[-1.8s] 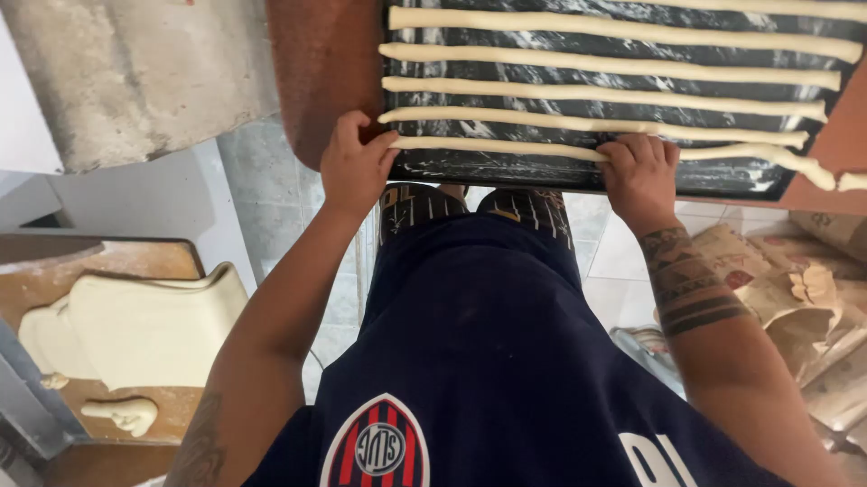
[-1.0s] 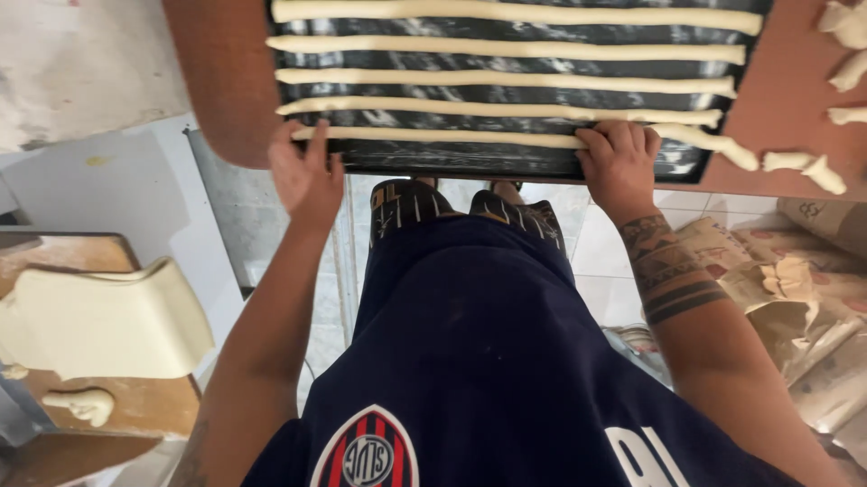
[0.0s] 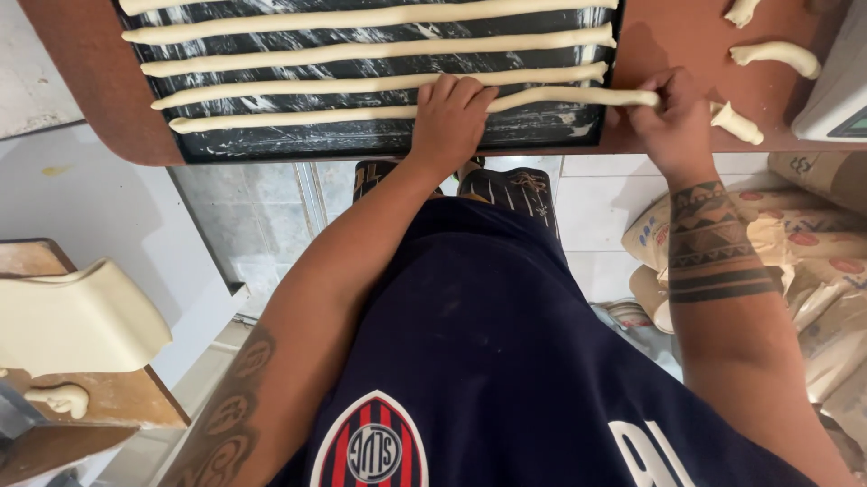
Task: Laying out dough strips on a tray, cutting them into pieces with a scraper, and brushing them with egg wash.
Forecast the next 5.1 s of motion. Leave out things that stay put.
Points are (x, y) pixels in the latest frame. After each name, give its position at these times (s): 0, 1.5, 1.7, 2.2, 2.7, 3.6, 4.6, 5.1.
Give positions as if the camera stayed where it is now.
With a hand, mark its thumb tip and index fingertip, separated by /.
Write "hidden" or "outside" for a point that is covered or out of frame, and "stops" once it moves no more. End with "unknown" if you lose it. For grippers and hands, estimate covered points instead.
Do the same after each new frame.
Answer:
long dough strip: (406, 112) (397, 112) (399, 112) (393, 111) (391, 112) (380, 110) (389, 109) (372, 109)
curved dough offcut: hidden hidden (651, 91) (729, 63) (680, 96) stops
left hand: (479, 103)/(495, 90) (520, 102)/(541, 93) (518, 100)/(541, 92) (519, 102)/(537, 92) (517, 100)/(537, 92) (507, 149)/(513, 113) (403, 139)/(390, 83) (293, 122)/(250, 77)
right hand: (640, 101)/(648, 95) (603, 89)/(624, 94) (634, 82)/(637, 87) (711, 53)/(741, 52) (598, 103)/(604, 86) (583, 119)/(584, 82) (383, 129)/(413, 67) (282, 144)/(290, 87)

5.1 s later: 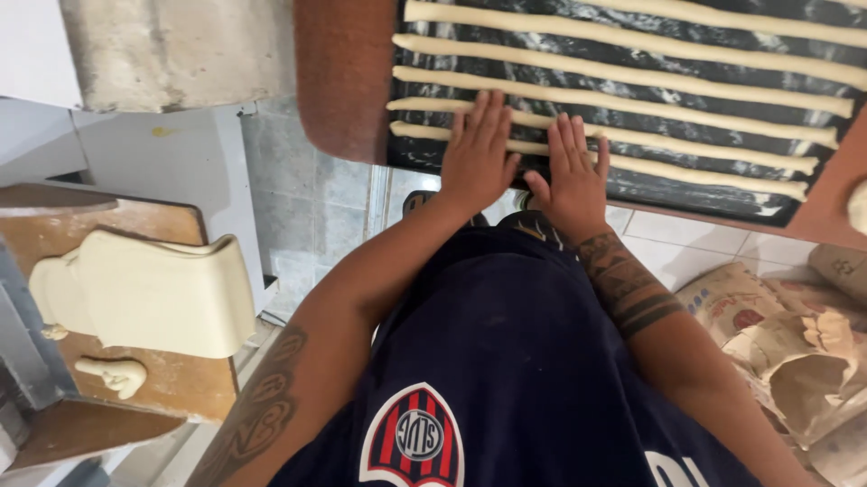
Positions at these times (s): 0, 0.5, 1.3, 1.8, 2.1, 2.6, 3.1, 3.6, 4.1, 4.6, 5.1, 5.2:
long dough strip: hidden hidden hidden outside outside outside (703, 80) (583, 198) (569, 180) (575, 178) stops
left hand: (518, 153)/(511, 107) (466, 157)/(458, 107) (454, 113)/(439, 61) outside outside outside (472, 36)/(474, 21) (425, 166)/(411, 189) (404, 162)/(415, 149) (385, 156)/(397, 148) (396, 158)/(397, 151) (398, 162)/(401, 152)
right hand: (521, 173)/(550, 125) (468, 170)/(485, 115) (550, 131)/(572, 84) outside outside outside outside (747, 252)/(739, 253) (719, 198)/(737, 202) (527, 178)/(528, 165) (543, 182)/(542, 172) (546, 179)/(544, 173)

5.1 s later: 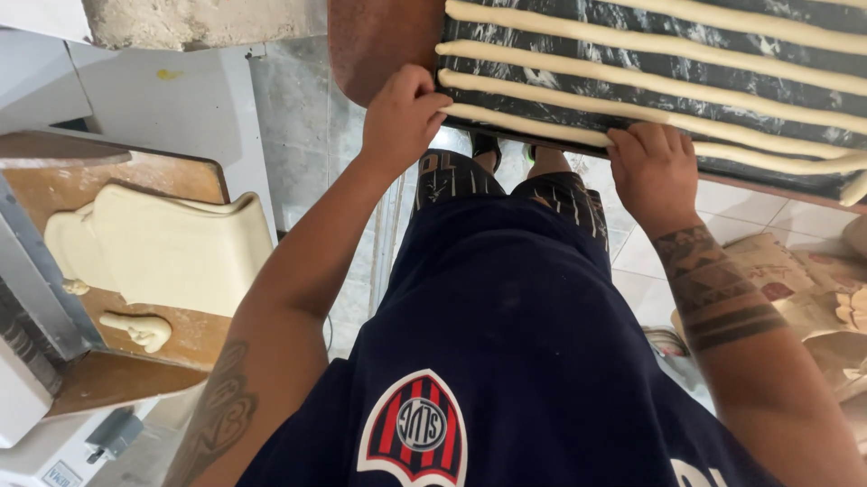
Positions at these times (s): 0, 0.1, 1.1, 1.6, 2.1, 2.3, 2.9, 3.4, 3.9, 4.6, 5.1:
left hand: (441, 110)/(444, 102) (443, 114)/(447, 102) (435, 112)/(435, 117) (439, 107)/(437, 108) (480, 116)/(491, 104) (545, 119)/(560, 116) (683, 156)/(701, 142) (734, 153)/(749, 150) (741, 158)/(757, 151) (774, 177)/(806, 166) (796, 174)/(823, 167)
right hand: (612, 143)/(612, 131) (615, 140)/(613, 132) (634, 142)/(625, 133) (617, 143)/(623, 132) (680, 144)/(670, 140) (684, 149)/(686, 140) (862, 189)/outside outside outside outside outside

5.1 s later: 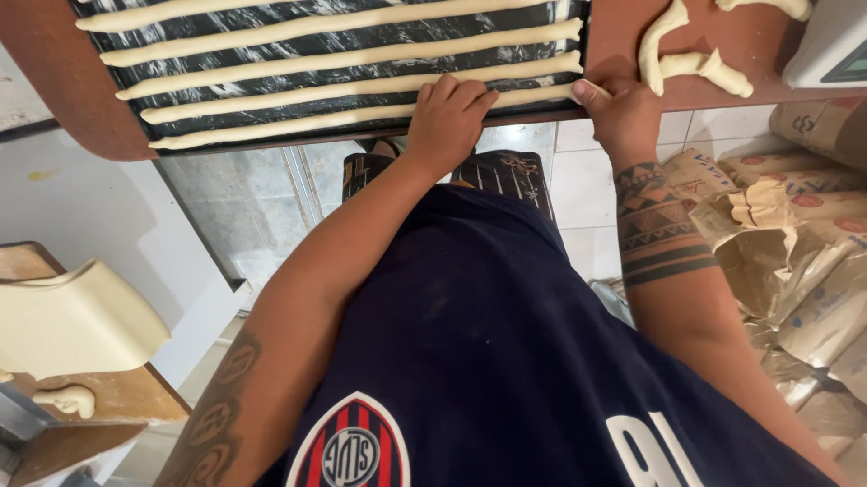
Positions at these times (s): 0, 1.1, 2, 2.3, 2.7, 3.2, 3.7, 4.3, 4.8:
long dough strip: (366, 115) (361, 117) (367, 110) (358, 117) (361, 113) (351, 114) stops
black baking tray: (345, 20) (345, 20) (345, 20) (345, 20) (345, 20) (345, 20) (345, 20) (345, 20) outside
short dough offcut: (596, 92) (665, 35) stops
left hand: (478, 106)/(496, 92) (487, 131)/(501, 105) (419, 166)/(421, 119) (382, 145)/(366, 97) (277, 140)/(250, 97) (174, 133)/(125, 86) (131, 27)/outside outside (157, 146)/(186, 167)
right hand: (576, 83)/(586, 91) (537, 118)/(567, 86) (412, 155)/(422, 105) (355, 153)/(366, 89) (345, 152)/(353, 88) (333, 158)/(349, 109) (365, 178)/(397, 143) (393, 183)/(428, 161) (509, 93)/(490, 124)

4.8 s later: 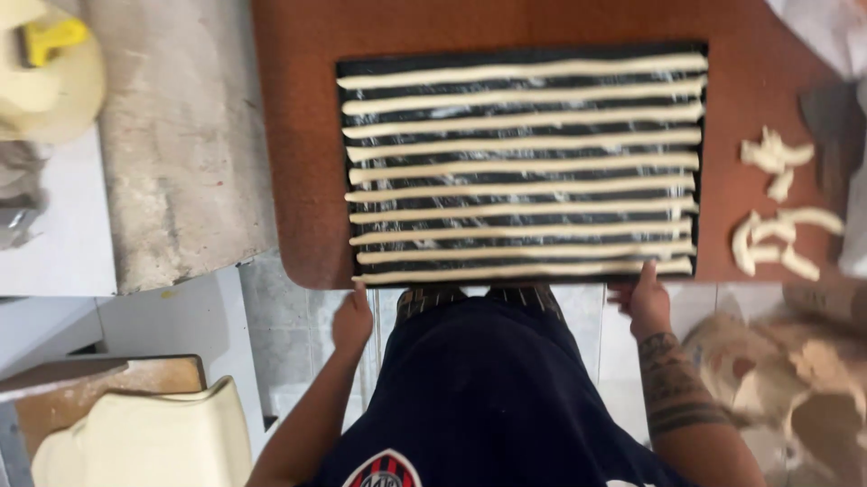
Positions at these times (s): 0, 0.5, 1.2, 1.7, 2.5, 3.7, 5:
black baking tray: (523, 168) (499, 169) (525, 161) (514, 182) stops
metal scraper with wooden handle: (829, 129) (829, 129) (676, 210) (563, 270) (404, 256) (402, 214) (404, 157)
left hand: (364, 284)/(365, 302) (356, 282)/(377, 298) (360, 296)/(371, 302) (313, 243)/(314, 232) (323, 220)/(302, 200) stops
right hand: (650, 261)/(626, 281) (746, 225)/(785, 210) (815, 215)/(818, 221) (589, 248)/(589, 240) (430, 258)/(433, 245) (428, 212)/(432, 202) (425, 158)/(422, 147)

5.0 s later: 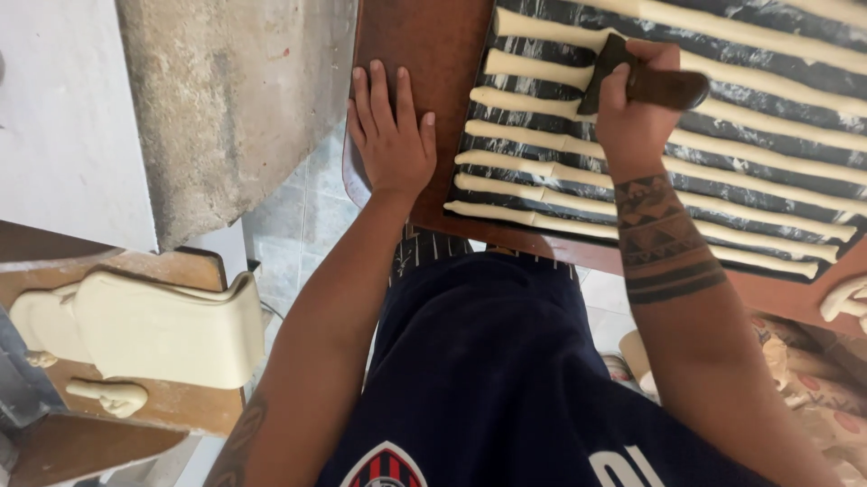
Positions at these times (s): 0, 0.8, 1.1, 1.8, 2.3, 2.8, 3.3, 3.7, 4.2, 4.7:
metal scraper with wooden handle: (634, 81) outside outside outside (659, 240) (654, 239) (647, 232) (693, 213) (691, 170) (740, 128)
right hand: (627, 71)/(633, 52) outside outside outside (653, 230)/(663, 215) (646, 229)/(654, 216) (640, 223)/(649, 210) (687, 196)/(695, 185) (686, 161)/(692, 153) (736, 113)/(747, 99)

